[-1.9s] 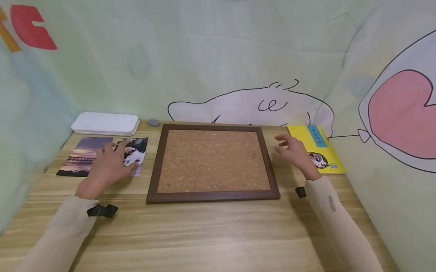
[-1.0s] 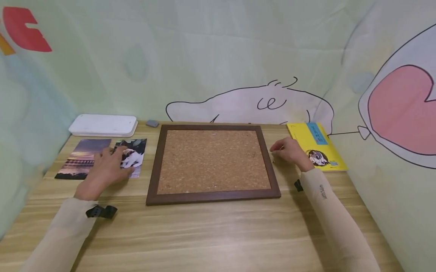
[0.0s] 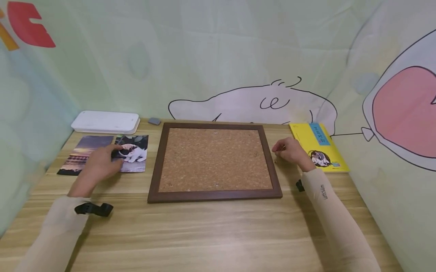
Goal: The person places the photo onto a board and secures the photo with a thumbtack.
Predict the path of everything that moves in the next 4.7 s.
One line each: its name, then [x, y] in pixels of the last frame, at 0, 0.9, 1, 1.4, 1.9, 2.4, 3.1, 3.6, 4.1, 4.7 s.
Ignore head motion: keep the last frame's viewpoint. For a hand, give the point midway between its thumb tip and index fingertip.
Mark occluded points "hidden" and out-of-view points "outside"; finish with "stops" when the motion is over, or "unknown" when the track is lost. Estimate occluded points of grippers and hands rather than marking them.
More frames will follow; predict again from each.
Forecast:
cat photo: [131, 153] [138, 142] [141, 141] [155, 140] [173, 145] [182, 153] [185, 157] stops
small metal thumbtack: [274, 153] [268, 141] [267, 140] [259, 135] [241, 132] [225, 129] [210, 130] [197, 136] [191, 139] [188, 143]
left hand: [115, 154] [122, 140] [124, 139] [139, 136] [159, 142] [168, 152] [170, 159] stops
right hand: [266, 152] [261, 141] [259, 140] [251, 135] [234, 132] [218, 128] [204, 130] [190, 136] [184, 138] [182, 144]

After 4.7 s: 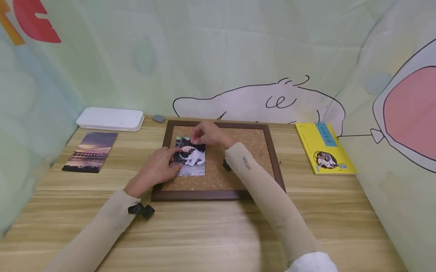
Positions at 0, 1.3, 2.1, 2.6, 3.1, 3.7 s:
left hand: [174, 157] [174, 158] [174, 158] [174, 158] [175, 156] [150, 145]
right hand: [186, 142] [185, 141] [185, 140] [185, 140] [186, 139] [217, 141]

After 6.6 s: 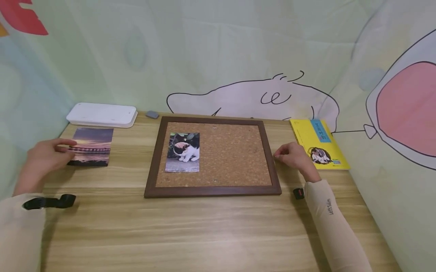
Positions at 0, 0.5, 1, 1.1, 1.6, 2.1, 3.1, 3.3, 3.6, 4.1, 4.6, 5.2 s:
sunset bridge photo: [91, 147] [103, 137] [137, 128] [145, 129] [174, 136] [194, 137] [230, 144] [234, 147] [240, 149] [245, 151] stops
small metal thumbtack: [275, 157] [277, 151] [277, 146] [277, 145] [274, 142] [269, 138] [268, 136] [268, 136] [266, 136] [262, 136] [255, 138] [246, 141]
left hand: [67, 149] [84, 137] [120, 131] [126, 132] [154, 138] [175, 139] [211, 146] [215, 148] [221, 151] [227, 152] stops
right hand: [267, 156] [269, 150] [270, 146] [269, 145] [265, 140] [262, 137] [261, 135] [260, 135] [258, 135] [255, 136] [248, 138] [238, 141]

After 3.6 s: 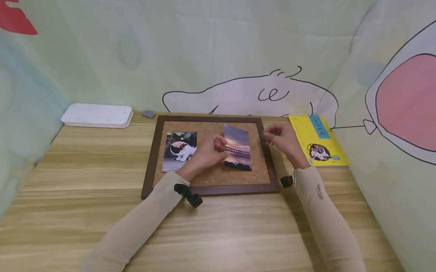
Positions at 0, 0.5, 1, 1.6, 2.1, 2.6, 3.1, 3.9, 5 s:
sunset bridge photo: [237, 148] [243, 150] stops
small metal thumbtack: [264, 134] [260, 134] [253, 136] [244, 140] stops
left hand: [219, 150] [224, 151] [226, 154] [226, 154] stops
right hand: [256, 133] [253, 133] [246, 136] [236, 140] stops

